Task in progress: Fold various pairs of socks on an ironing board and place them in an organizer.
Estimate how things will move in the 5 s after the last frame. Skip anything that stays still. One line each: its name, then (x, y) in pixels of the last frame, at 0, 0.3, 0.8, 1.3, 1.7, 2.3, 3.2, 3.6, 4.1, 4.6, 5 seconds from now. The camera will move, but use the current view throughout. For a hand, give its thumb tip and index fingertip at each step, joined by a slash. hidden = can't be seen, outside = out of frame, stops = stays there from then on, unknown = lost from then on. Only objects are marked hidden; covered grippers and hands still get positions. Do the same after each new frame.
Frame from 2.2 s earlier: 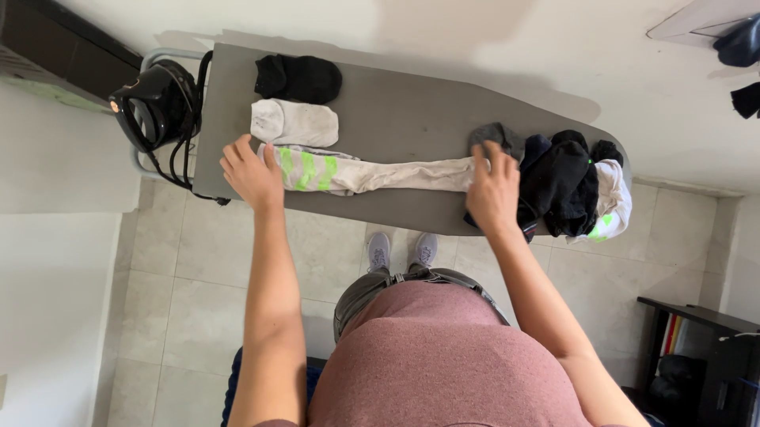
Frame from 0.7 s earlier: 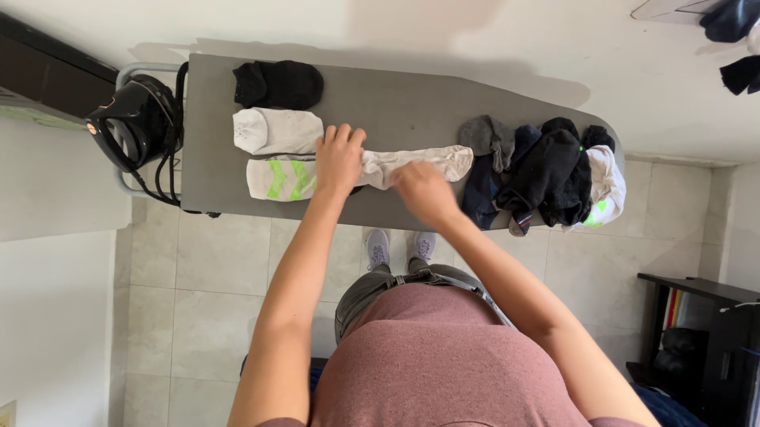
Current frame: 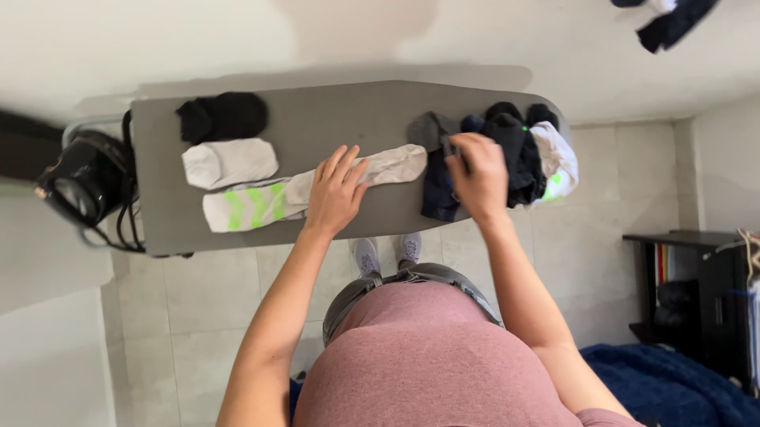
long white sock with neon green marks: (306, 189) (313, 196) (313, 196) (313, 196) (313, 196) (313, 196) (313, 196) (337, 218) (342, 217) (323, 220) (341, 207)
long white sock with neon green marks: (557, 161) (542, 148) (625, 141) (522, 190) (374, 189) (340, 197) (344, 196) (348, 194) (343, 200) (328, 203) (348, 192)
left hand: (366, 184)/(366, 162) (425, 165)/(435, 153) (512, 164)/(529, 139) (486, 227)/(494, 218) (303, 215)/(304, 207) (271, 228)/(263, 210) (425, 219)/(422, 180) (418, 214)/(421, 187) (402, 216)/(398, 192) (385, 217)/(385, 203) (338, 195)/(336, 180)
right hand: (451, 159)/(454, 140) (545, 152)/(556, 149) (692, 139)/(687, 144) (691, 115)/(689, 102) (492, 123)/(494, 131) (437, 159)/(444, 153) (429, 160)/(449, 156) (416, 165)/(420, 158) (419, 180)/(436, 173) (373, 179)/(383, 169) (369, 184)/(398, 167)

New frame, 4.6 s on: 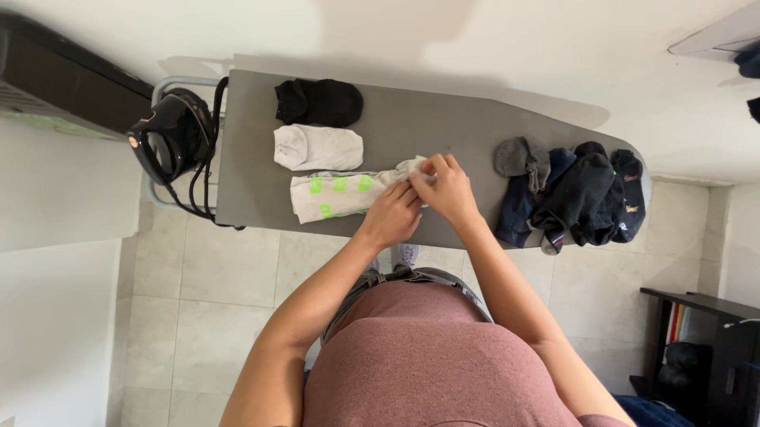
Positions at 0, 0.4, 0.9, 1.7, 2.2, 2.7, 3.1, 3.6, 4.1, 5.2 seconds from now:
long white sock with neon green marks: (368, 202) (389, 194) (404, 172) (417, 173) (430, 150) (442, 145) (458, 134) (463, 139) (457, 147) (522, 243)
long white sock with neon green marks: (367, 189) (387, 183) (407, 163) (420, 150) (434, 138) (443, 143) (461, 135) (467, 139) (463, 146) (536, 248)
left hand: (418, 214)/(422, 201) (377, 183)/(378, 169) (390, 197)/(393, 166) (421, 145)/(423, 130) (424, 160)/(426, 140) (418, 156)/(419, 145) (439, 144)/(438, 141) (448, 145)/(448, 143) (428, 135)/(429, 139) (568, 214)/(552, 215)
right hand: (415, 175)/(427, 167) (409, 180)/(439, 170) (420, 166)/(427, 148) (439, 149)/(441, 133) (438, 151)/(462, 112) (441, 171)/(467, 124) (435, 161)/(483, 130) (447, 158)/(492, 123) (466, 158)/(492, 134) (543, 247)/(539, 222)

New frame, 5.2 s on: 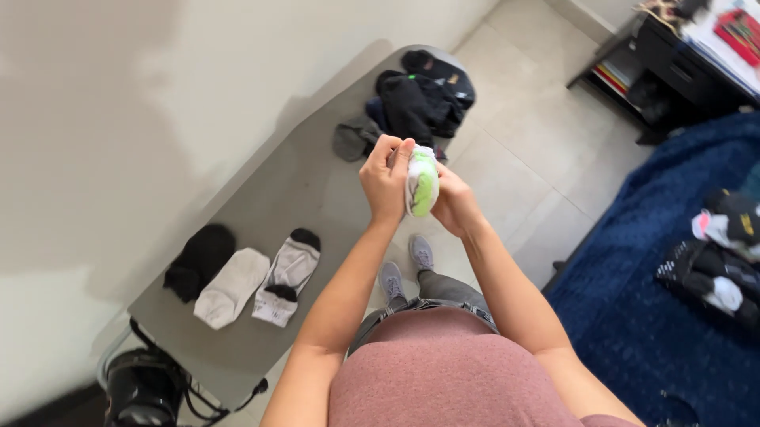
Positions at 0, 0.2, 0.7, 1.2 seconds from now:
long white sock with neon green marks: (422, 181) (470, 198) (545, 229) (573, 221)
long white sock with neon green marks: (422, 181) (470, 198) (545, 229) (573, 221)
left hand: (409, 140)/(404, 151) (467, 153)/(460, 162) (567, 189)/(549, 194) (565, 191)/(558, 194)
right hand: (426, 176)/(410, 159) (472, 178)/(452, 170) (567, 226)/(537, 207) (585, 223)/(572, 208)

